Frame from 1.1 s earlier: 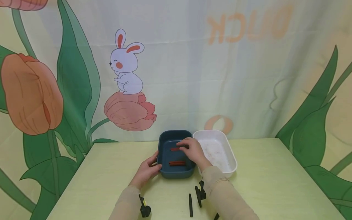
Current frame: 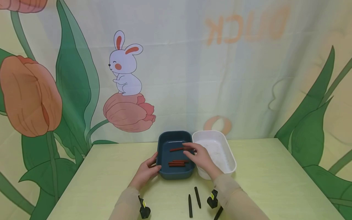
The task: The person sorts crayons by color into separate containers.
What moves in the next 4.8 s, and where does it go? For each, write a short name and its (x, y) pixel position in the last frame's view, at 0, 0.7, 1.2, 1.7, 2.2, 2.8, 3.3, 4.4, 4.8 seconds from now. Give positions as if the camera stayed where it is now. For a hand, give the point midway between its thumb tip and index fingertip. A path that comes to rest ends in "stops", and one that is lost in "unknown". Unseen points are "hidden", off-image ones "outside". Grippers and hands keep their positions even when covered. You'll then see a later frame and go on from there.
left hand: (161, 155) (161, 155) (161, 155) (161, 155) (161, 155) (161, 155) (161, 154) (155, 161) (166, 166)
right hand: (183, 145) (193, 147) (213, 143) (226, 144) (228, 149) (227, 152) stops

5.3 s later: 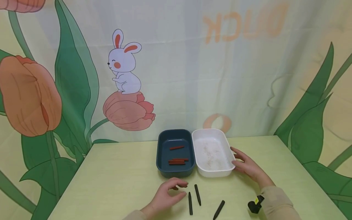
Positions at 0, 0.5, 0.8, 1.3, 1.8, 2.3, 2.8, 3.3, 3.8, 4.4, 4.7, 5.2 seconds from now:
black crayon: (190, 204) (190, 204) (190, 204) (190, 204) (190, 204) (189, 204) (187, 200) (190, 198) (195, 192) (203, 185) (205, 179) (211, 169)
left hand: (186, 182) (193, 194) (193, 195) (192, 196) (192, 196) (190, 196) (189, 193) (191, 191) (196, 186) (204, 178) (205, 173) (210, 163)

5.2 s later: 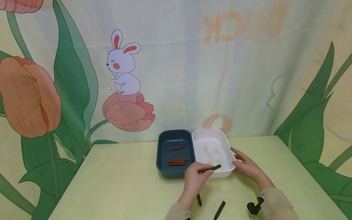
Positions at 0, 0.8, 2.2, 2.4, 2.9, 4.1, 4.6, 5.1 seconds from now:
black crayon: (211, 169) (211, 151) (210, 160) stops
left hand: (210, 164) (210, 148) (209, 154) (208, 159) (204, 165) (201, 186) (199, 188) (197, 189)

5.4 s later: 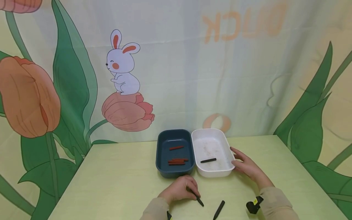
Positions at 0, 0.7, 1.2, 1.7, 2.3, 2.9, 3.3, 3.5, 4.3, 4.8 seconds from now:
black crayon: (197, 197) (197, 194) (200, 192) (206, 181) (210, 162) (211, 158) (212, 154) (212, 153) (212, 168) (212, 168)
left hand: (197, 190) (197, 187) (200, 186) (206, 175) (210, 159) (210, 155) (211, 150) (211, 149) (213, 151) (217, 160)

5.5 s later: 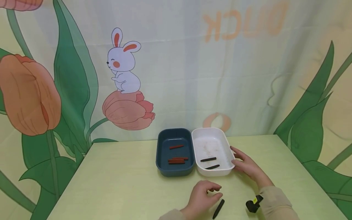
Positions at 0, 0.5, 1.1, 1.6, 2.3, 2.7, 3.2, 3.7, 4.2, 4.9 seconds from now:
black crayon: (219, 209) (219, 209) (219, 209) (218, 208) (217, 205) (217, 202) (213, 192) (211, 177) (212, 164) (211, 155)
left hand: (218, 184) (217, 192) (218, 197) (218, 200) (216, 198) (215, 196) (212, 186) (210, 172) (211, 160) (210, 153)

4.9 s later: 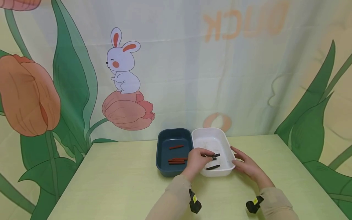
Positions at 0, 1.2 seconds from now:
black crayon: (211, 156) (212, 165)

